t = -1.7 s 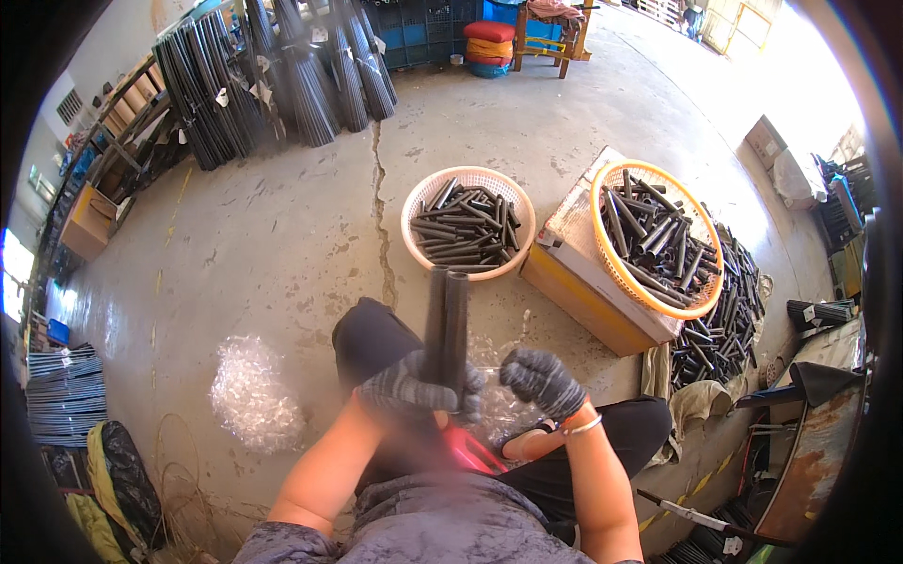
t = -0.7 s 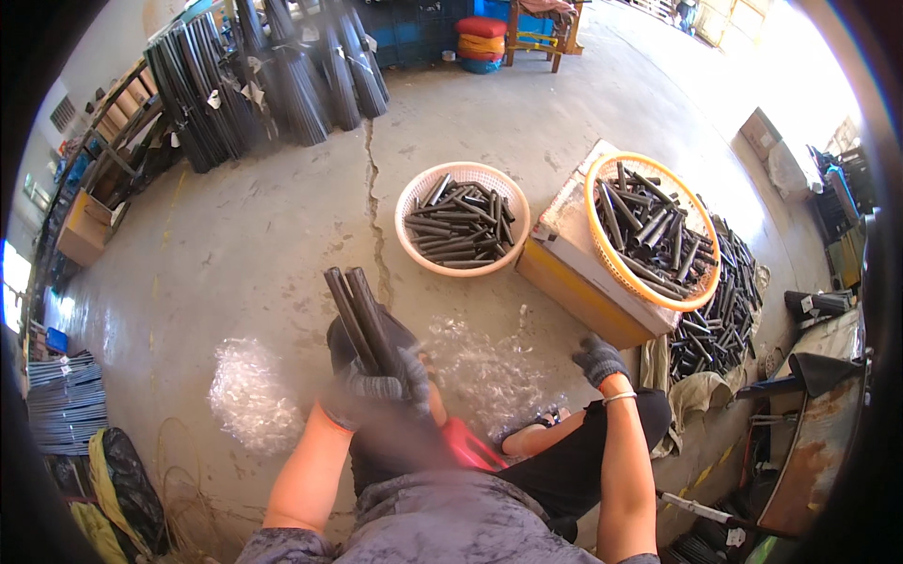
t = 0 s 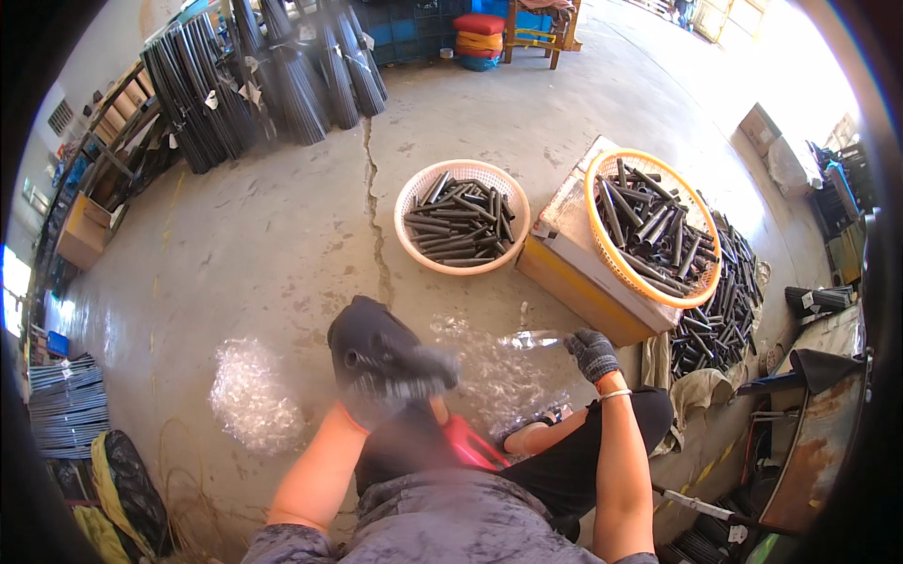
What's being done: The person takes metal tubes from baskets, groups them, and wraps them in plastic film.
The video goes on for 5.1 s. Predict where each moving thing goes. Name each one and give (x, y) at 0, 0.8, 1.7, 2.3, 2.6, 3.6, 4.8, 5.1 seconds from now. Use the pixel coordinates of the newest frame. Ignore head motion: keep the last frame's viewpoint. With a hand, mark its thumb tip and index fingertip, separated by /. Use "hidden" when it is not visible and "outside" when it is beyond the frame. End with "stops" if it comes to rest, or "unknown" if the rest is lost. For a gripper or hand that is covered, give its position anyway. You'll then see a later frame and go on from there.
pair of black metal tubes: (388, 364) (364, 270) (360, 268) (369, 265) (385, 275) (458, 230) hidden hidden
clear plastic film strip: (531, 340) (462, 318) hidden hidden hidden hidden hidden hidden
left hand: (433, 374)/(436, 361) (403, 280)/(411, 262) (401, 278)/(409, 264) (392, 261)/(413, 249) (420, 279)/(428, 261) (476, 292)/(480, 290) (391, 283)/(415, 264) (391, 284)/(415, 264)
right hand: (568, 339)/(570, 344) (479, 341)/(475, 337) (497, 345)/(495, 345) (506, 329)/(521, 301) (483, 369)/(490, 344) (520, 399)/(525, 385) (648, 272)/(658, 267) (649, 261)/(652, 253)

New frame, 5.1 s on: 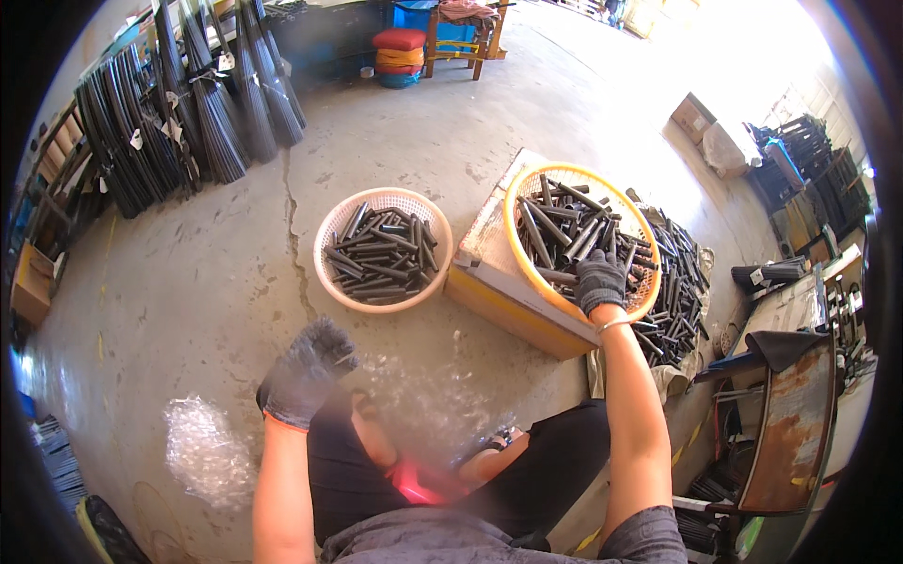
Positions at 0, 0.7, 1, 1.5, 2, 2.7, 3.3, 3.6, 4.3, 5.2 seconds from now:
pair of black metal tubes: (598, 251) (635, 262) (522, 342) (420, 394) (430, 415) (417, 443) (423, 443) (377, 441) (376, 454) (365, 473)
clear plastic film strip: hidden hidden hidden hidden hidden hidden hidden (535, 380) hidden (422, 412)
left hand: (303, 349)/(327, 323) (323, 348)/(340, 323) (390, 379)/(392, 341) (419, 404)/(393, 341) (424, 418)/(437, 386) (420, 455)/(454, 402) (434, 458)/(451, 406) (403, 452)/(414, 420) (407, 456)/(421, 421) (384, 468)/(404, 417)
right hand: (581, 278)/(583, 268) (635, 271)/(642, 267) (542, 353)/(536, 349) (440, 435)/(430, 418) (449, 432)/(441, 418) (461, 425)/(456, 416) (499, 404)/(492, 408) (617, 354)/(607, 374) (423, 446)/(416, 409) (441, 418)/(442, 419)

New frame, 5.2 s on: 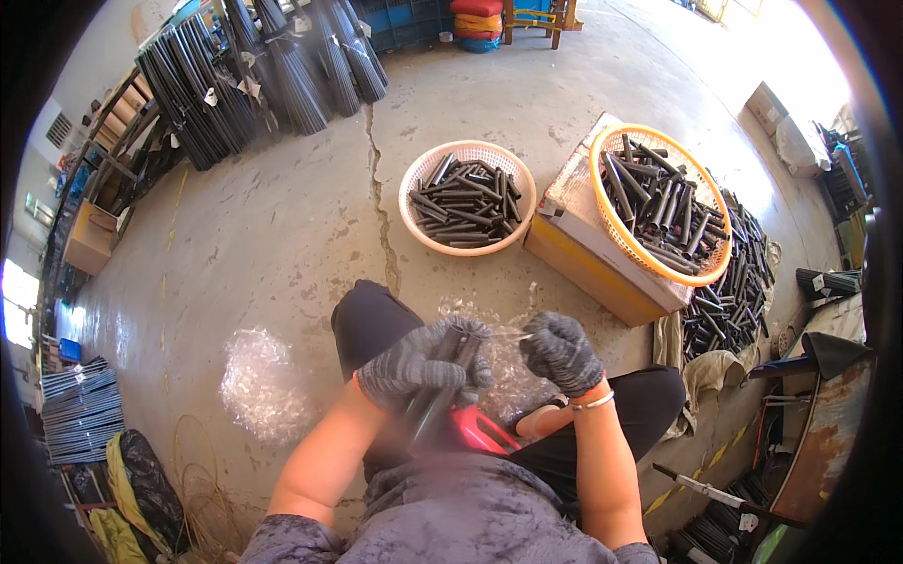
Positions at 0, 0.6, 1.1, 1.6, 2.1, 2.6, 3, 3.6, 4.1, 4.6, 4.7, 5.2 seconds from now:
pair of black metal tubes: (442, 384) (417, 381) (443, 382) (455, 377) (449, 370) (442, 363) (458, 365) (445, 353) (455, 350) (468, 354) (457, 352) (454, 349)
clear plastic film strip: (504, 334) (474, 349) hidden hidden hidden hidden hidden (505, 330) hidden hidden hidden hidden
left hand: (465, 375)/(488, 331) (437, 347)/(457, 331) (472, 355)/(491, 340) (476, 346)/(500, 331) (467, 351)/(489, 338) (453, 347)/(476, 335) (465, 351)/(487, 334) (458, 365)/(471, 338) (457, 349)/(470, 331) (471, 358)/(482, 340) (462, 364)/(474, 340) (464, 357)/(475, 341)
right hand: (522, 341)/(522, 345) (581, 329)/(590, 315) (539, 343)/(538, 339) (508, 348)/(501, 333) (524, 335)/(519, 312) (565, 331)/(571, 318) (528, 332)/(525, 323) (534, 340)/(535, 338) (507, 345)/(497, 328) (503, 340)/(493, 310) (493, 346)/(484, 329) (528, 333)/(525, 304)

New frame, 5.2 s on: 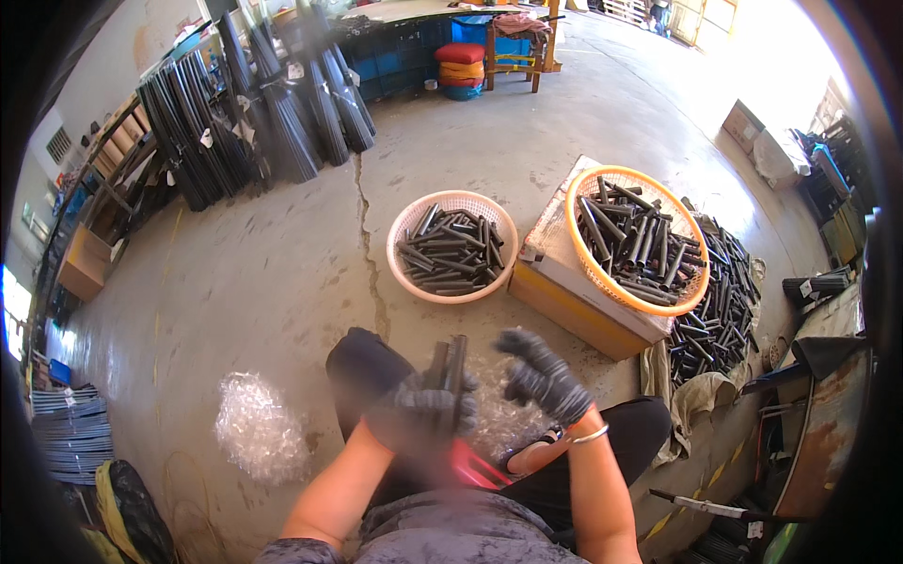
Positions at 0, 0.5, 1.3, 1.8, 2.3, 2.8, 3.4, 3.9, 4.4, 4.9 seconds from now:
pair of black metal tubes: (443, 391) (406, 379) (454, 383) (424, 385) (391, 380) (427, 380) (441, 371) (442, 374) (385, 363) (405, 360)
left hand: (452, 397)/(463, 383) (412, 387)/(436, 375) (453, 401)/(475, 382) (435, 408)/(448, 390) (401, 399)/(426, 385) (431, 412)/(455, 395) (440, 409)/(464, 388) (443, 408)/(462, 393) (421, 409)/(422, 388) (408, 407)/(436, 390)
right hand: (513, 374)/(511, 347) (542, 386)/(548, 376) (505, 382)/(503, 342) (562, 375)/(565, 359) (569, 375)/(578, 369) (513, 383)/(508, 377) (494, 399)/(485, 385) (527, 369)/(520, 352) (579, 368)/(588, 356) (545, 367)/(549, 361)

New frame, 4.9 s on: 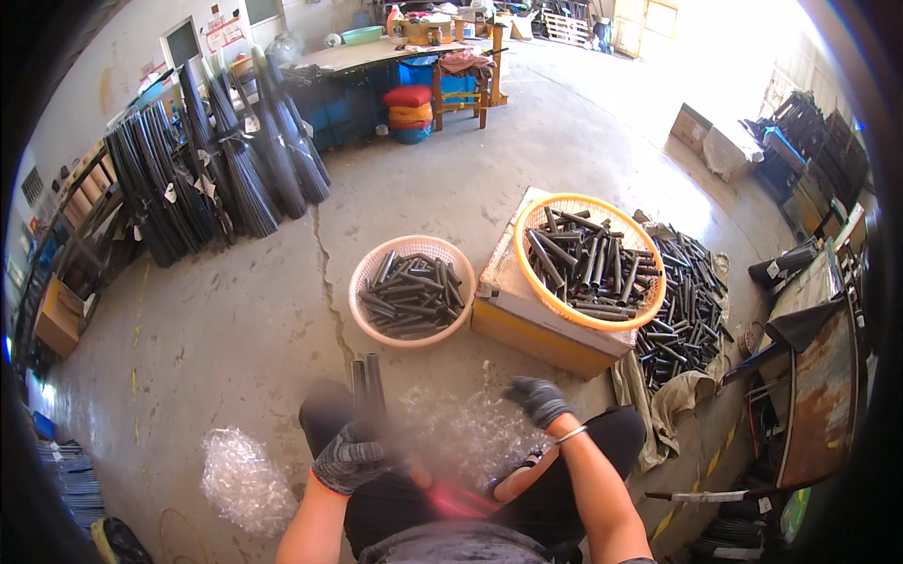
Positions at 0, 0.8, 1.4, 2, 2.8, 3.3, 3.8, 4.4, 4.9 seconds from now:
pair of black metal tubes: (370, 406) (334, 406) (339, 402) (332, 406) (355, 397) (325, 358) (302, 341) (275, 348) (351, 360)
clear plastic film strip: hidden (489, 404) (512, 393) (519, 394) hidden hidden hidden hidden hidden
left hand: (378, 449)/(403, 431) (355, 454)/(376, 432) (355, 453)/(376, 437) (352, 456)/(372, 444) (407, 425)/(413, 405) (364, 358)/(378, 338) (328, 339)/(344, 326) (305, 341)/(318, 326) (387, 365)/(400, 355)
right hand: (510, 397)/(514, 390) (560, 380)/(567, 373) (557, 373)/(563, 371) (571, 370)/(577, 370) (574, 378)/(581, 357) (418, 416)/(406, 394) (520, 390)/(523, 349) (527, 409)/(532, 389) (409, 395)/(412, 370)

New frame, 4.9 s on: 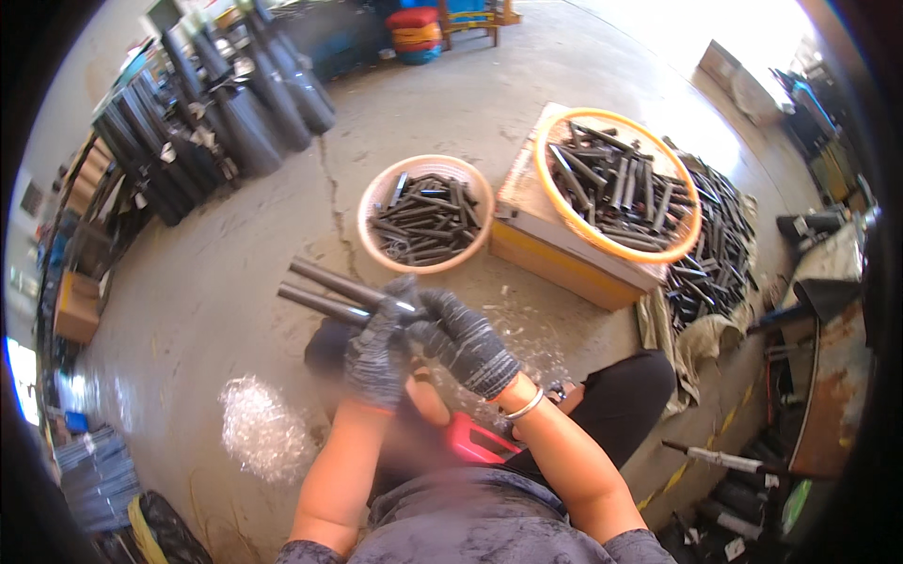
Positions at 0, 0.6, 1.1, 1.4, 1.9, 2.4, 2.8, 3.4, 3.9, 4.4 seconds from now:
pair of black metal tubes: (348, 298) (386, 246) (439, 263) (483, 264) (353, 270) (353, 289) (348, 295) (325, 286) (459, 366) (416, 206)
left hand: (390, 301)/(405, 288) (412, 240)/(419, 254) (437, 271)/(469, 287) (486, 292)/(496, 303) (383, 276)/(393, 261) (404, 311)/(405, 289) (398, 316)/(406, 296) (363, 298)/(373, 285) (461, 360)/(466, 362) (431, 286)/(442, 277)
right hand: (415, 335)/(419, 305) (606, 335)/(622, 305) (608, 290)/(615, 272) (500, 342)/(486, 302) (543, 335)/(551, 330) (449, 349)/(446, 345) (503, 345)/(520, 319) (501, 374)/(509, 362) (500, 388)/(509, 383) (491, 397)/(499, 383)

